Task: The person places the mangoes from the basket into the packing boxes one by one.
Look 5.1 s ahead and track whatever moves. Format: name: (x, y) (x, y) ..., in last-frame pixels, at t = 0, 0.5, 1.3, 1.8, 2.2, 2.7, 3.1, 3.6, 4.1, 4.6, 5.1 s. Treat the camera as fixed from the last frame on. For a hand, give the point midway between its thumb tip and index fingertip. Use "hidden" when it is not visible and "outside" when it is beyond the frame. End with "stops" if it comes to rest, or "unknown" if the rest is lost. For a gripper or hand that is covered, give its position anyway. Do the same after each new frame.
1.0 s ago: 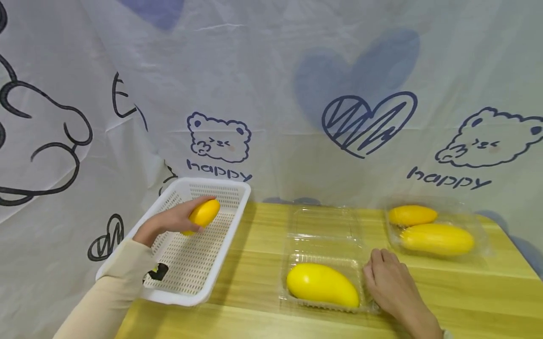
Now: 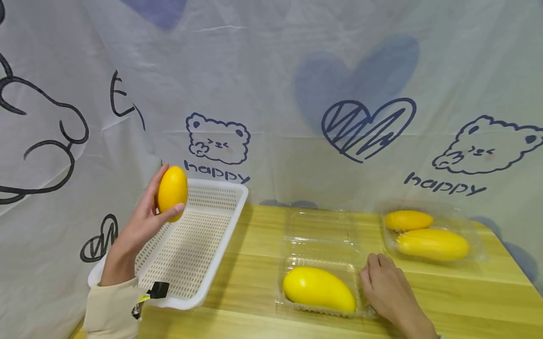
small orange-yellow mango: (172, 193) (154, 185) (175, 187) (186, 189) (199, 192) (215, 197) (224, 200) (239, 205) (252, 211) (260, 216) (269, 222)
left hand: (178, 185) (154, 177) (172, 177) (186, 180) (201, 183) (217, 189) (227, 193) (243, 200) (256, 206) (264, 210) (274, 215)

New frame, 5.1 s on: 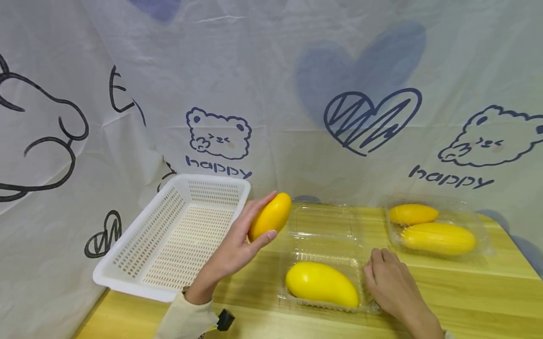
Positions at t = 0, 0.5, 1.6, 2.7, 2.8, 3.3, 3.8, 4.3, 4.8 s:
small orange-yellow mango: (271, 218) (287, 225) (319, 242) (333, 257) (334, 258) stops
left hand: (276, 211) (292, 218) (319, 237) (333, 246) (335, 247) (332, 249) (325, 246) (293, 214) (280, 212)

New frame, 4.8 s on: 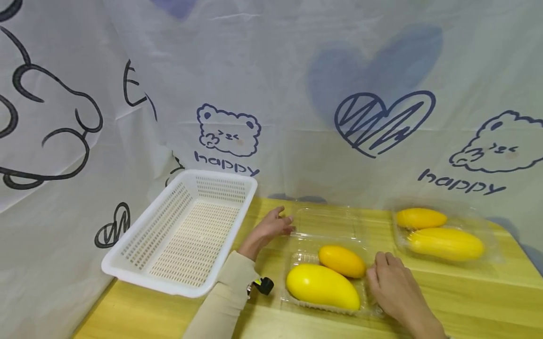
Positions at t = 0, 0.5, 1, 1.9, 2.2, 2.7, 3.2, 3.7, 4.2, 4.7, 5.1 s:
small orange-yellow mango: (342, 261) (342, 261) (340, 254) (333, 224) stops
clear plastic clamshell box: (327, 266) (327, 264) (325, 252) (320, 230) stops
left hand: (286, 211) (292, 211) (292, 197) (291, 215) (290, 223) (289, 228) (291, 233) (336, 256) (352, 255) stops
right hand: (368, 264) (368, 264) (364, 256) (352, 218) (352, 221) (357, 226) (356, 234) (356, 237) stops

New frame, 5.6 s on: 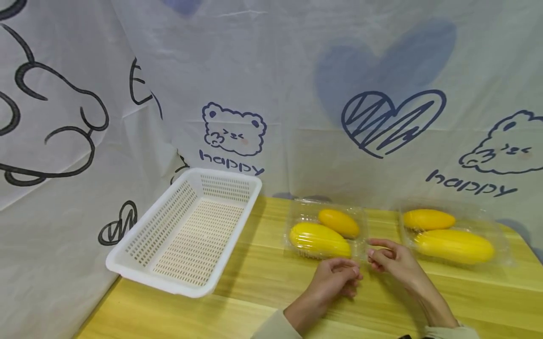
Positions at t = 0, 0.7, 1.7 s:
left hand: (354, 263) (297, 226) (284, 229)
right hand: (361, 242) (365, 236) (303, 258)

